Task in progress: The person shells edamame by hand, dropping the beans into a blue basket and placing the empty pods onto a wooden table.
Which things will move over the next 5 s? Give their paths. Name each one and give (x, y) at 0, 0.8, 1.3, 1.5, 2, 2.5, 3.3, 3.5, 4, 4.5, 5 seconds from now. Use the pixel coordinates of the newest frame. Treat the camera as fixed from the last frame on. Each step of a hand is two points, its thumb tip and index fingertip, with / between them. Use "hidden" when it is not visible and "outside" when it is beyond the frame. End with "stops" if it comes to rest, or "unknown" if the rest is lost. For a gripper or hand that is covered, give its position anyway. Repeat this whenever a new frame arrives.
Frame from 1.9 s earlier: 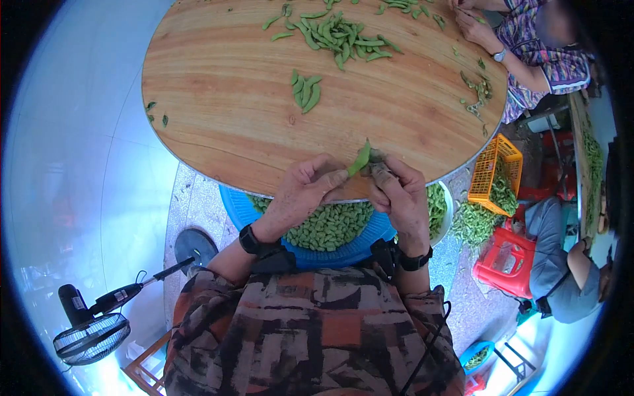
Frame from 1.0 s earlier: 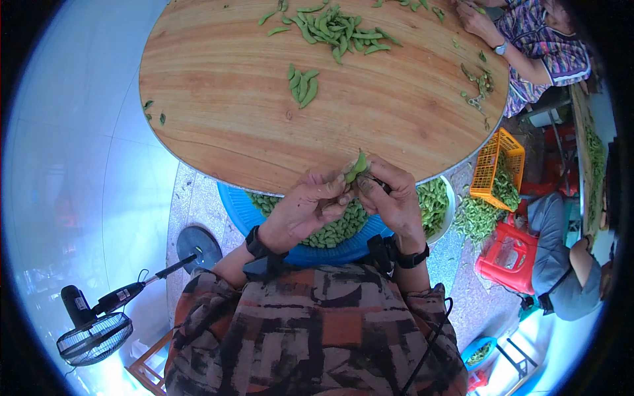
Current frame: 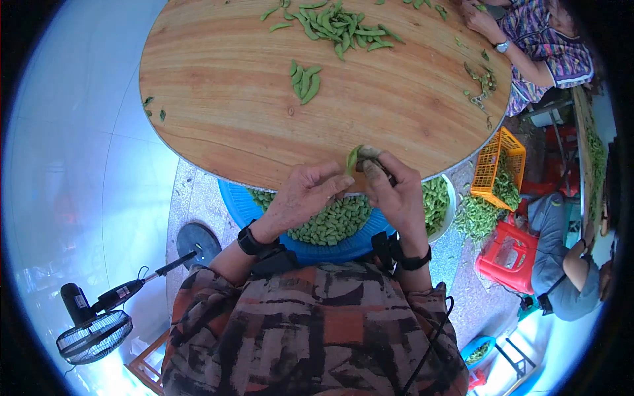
small black-handled blade: (386, 173) (375, 184) (462, 197) (475, 198) (393, 160) (385, 171) (378, 183) (371, 182) (368, 181) (366, 180) (392, 179)
green edamame pod: (353, 160) (349, 173) hidden hidden hidden hidden hidden hidden hidden hidden hidden
green edamame pod: (313, 89) (313, 89) (313, 89) (314, 85) (355, 128) (359, 156) (355, 164) (350, 166) (344, 163) (342, 165) (364, 171)
left hand: (348, 180)/(344, 192) (340, 193)/(350, 194) (331, 226)/(337, 225) (314, 112)/(315, 104) (341, 135)/(342, 124) (341, 168)/(340, 159) (350, 172)/(351, 156) (346, 173)/(355, 164) (344, 165)/(360, 153) (335, 164)/(352, 148) (327, 194)/(342, 174)
right hand: (365, 170)/(360, 157) (352, 180)/(345, 164) (446, 199)/(452, 174) (462, 194)/(466, 183) (378, 152)/(371, 142) (367, 163)/(357, 167) (364, 180)/(357, 171) (361, 178)/(356, 167) (351, 178)/(353, 160) (354, 172)/(350, 158) (371, 176)/(369, 168)

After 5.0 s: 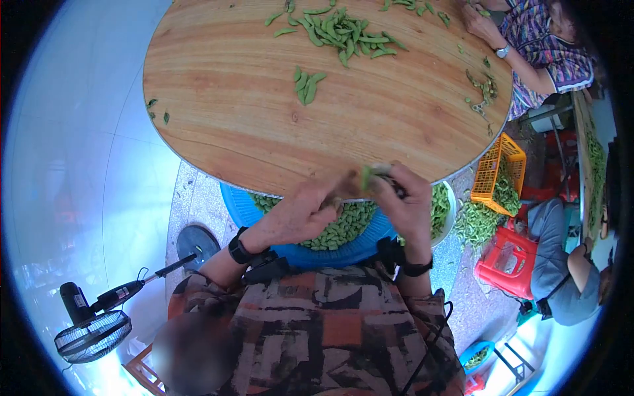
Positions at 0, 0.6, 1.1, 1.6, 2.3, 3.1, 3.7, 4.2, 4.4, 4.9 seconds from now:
small black-handled blade: (394, 186) (464, 206) (451, 185) (381, 169) (383, 180) (374, 188) (383, 175) (462, 210) (481, 198) (388, 165)
green edamame pod: hidden hidden (346, 125) (361, 155) (361, 162) (352, 167) (352, 178) hidden hidden hidden
green edamame pod: hidden (324, 85) (331, 99) (331, 99) (331, 99) (331, 99) (331, 99) (331, 99) (332, 98) (360, 140)
left hand: (329, 200)/(345, 180) (312, 98)/(309, 88) (333, 134)/(334, 123) (348, 164)/(344, 156) (344, 163)/(342, 151) (339, 177)/(343, 163) (346, 180)/(351, 189) (329, 188)/(338, 182) (322, 107)/(323, 97) (345, 151)/(345, 151)
right hand: (373, 183)/(372, 175) (455, 206)/(458, 200) (437, 175)/(435, 158) (366, 167)/(356, 170) (365, 179)/(353, 172) (361, 184)/(357, 178) (360, 167)/(354, 159) (441, 203)/(439, 193) (468, 184)/(468, 175) (371, 157)/(360, 152)

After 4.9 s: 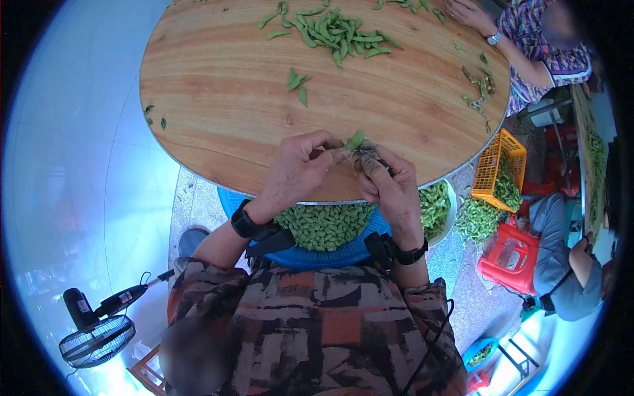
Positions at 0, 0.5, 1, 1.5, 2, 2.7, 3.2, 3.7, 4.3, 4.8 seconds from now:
small black-handled blade: (383, 166) (378, 176) (373, 186) (363, 188) (372, 182) (454, 192) (376, 176) (372, 181) (393, 187) (433, 183)
green edamame pod: (355, 142) (352, 166) (351, 165) (343, 164) (349, 163) hidden hidden hidden hidden hidden
green edamame pod: (303, 96) (303, 96) (303, 96) (303, 96) (303, 96) (305, 94) (343, 160) (346, 171) hidden hidden
left hand: (340, 153)/(340, 153) (338, 173)/(345, 178) (346, 175)/(339, 169) (338, 161)/(359, 156) (342, 167)/(356, 151) (305, 96)/(299, 92) (337, 166)/(335, 169) (332, 175)/(330, 173) (325, 218)/(321, 213) (316, 128)/(322, 115)
right hand: (366, 159)/(355, 153) (366, 170)/(357, 171) (362, 183)/(356, 173) (354, 175)/(352, 166) (357, 174)/(357, 158) (444, 185)/(439, 169) (356, 170)/(343, 158) (353, 177)/(342, 170) (381, 180)/(374, 160) (415, 174)/(416, 157)

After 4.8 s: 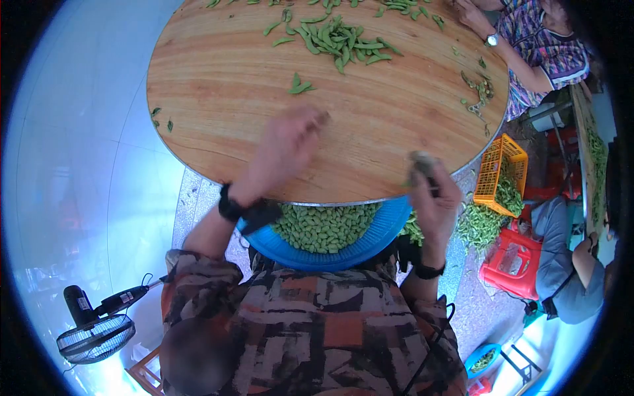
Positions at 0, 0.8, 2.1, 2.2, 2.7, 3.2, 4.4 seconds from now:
small black-handled blade: (432, 183) (380, 177) (374, 188) (376, 183) (384, 183) (374, 187) (381, 188)
green edamame pod: (296, 86) (350, 160) (348, 182) (349, 183) (353, 178) (346, 182) (339, 189)
left hand: (319, 131)/(325, 118) (340, 170)/(342, 165) (336, 187)/(338, 191) (334, 187)/(339, 190) (332, 184)/(347, 171) (325, 190)/(334, 171) (319, 188)/(332, 184)
right hand: (414, 174)/(415, 158) (363, 169)/(354, 156) (358, 187)/(350, 178) (357, 188)/(350, 181) (363, 177)/(354, 175) (352, 184)/(352, 172) (357, 188)/(356, 177)

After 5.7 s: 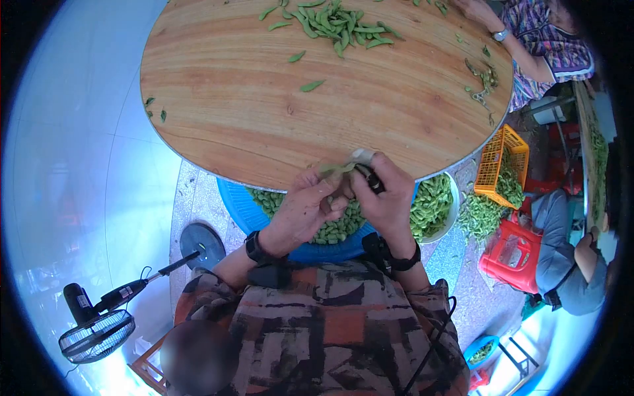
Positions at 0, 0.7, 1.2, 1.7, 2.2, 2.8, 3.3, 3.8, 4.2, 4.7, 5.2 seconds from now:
small black-handled blade: (371, 178) (482, 198) (395, 167) (383, 171) (377, 175) (354, 188) (477, 226) (467, 213) (456, 199) (446, 203) (446, 212)
green edamame pod: (312, 86) (312, 86) (359, 136) (358, 153) (354, 163) (338, 169) (456, 215) hidden hidden hidden hidden
pile of green edamame pods: (338, 25) (338, 25) (338, 25) (338, 25) (338, 25) (338, 25) (338, 25) (338, 25) (348, 31) (338, 83) (327, 87)
left hand: (331, 173)/(344, 179) (299, 109)/(301, 99) (350, 148)/(346, 138) (345, 163)/(336, 159) (345, 166)/(344, 149) (324, 172)/(338, 145) (318, 191)/(331, 180) (262, 3)/(252, 1) (361, 12)/outside (356, 94)/(373, 85) (405, 64)/(399, 58)
right hand: (356, 173)/(355, 158) (473, 194)/(474, 187) (376, 161)/(365, 148) (363, 169)/(350, 158) (361, 178)/(348, 167) (347, 180)/(342, 164) (466, 227)/(463, 206) (457, 217)/(451, 197) (443, 203)/(436, 189) (431, 204)/(422, 190) (430, 213)/(418, 200)

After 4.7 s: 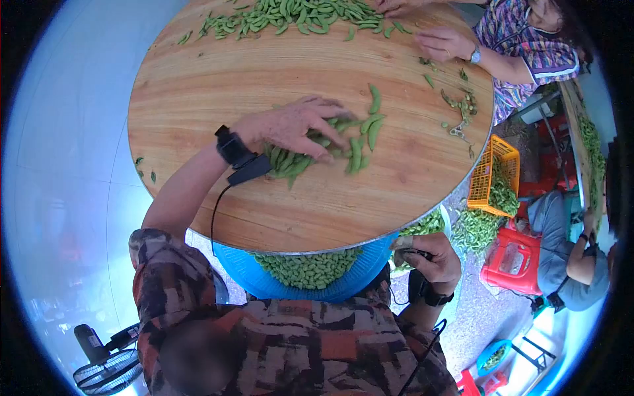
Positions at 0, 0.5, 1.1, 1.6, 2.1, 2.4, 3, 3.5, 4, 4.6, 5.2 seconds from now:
small black-handled blade: (420, 253) (419, 264) (395, 252) (371, 240) (365, 248) (358, 248) (353, 250) (348, 252) (350, 253) (445, 263) (451, 237)
green edamame pod: (374, 98) (379, 103) (366, 215) (352, 235) (333, 254) (331, 236) (318, 226) (327, 230) (321, 239) (421, 264) hidden
left hand: (327, 157)/(344, 144) (376, 113)/(370, 106) (341, 216)/(344, 211) (343, 226)/(343, 216) (340, 247)/(340, 247) (329, 231)/(328, 228) (324, 235)/(334, 216) (320, 228)/(334, 228) (317, 238)/(330, 234) (323, 272)/(338, 262) (339, 186)/(346, 171)
right hand: (406, 256)/(396, 244) (404, 266)/(392, 256) (368, 217)/(357, 216) (357, 234)/(350, 239) (345, 256)/(338, 252) (346, 244)/(341, 237) (326, 246)/(332, 223) (337, 238)/(337, 231) (335, 239)/(334, 229) (433, 261)/(426, 246) (450, 240)/(448, 228)

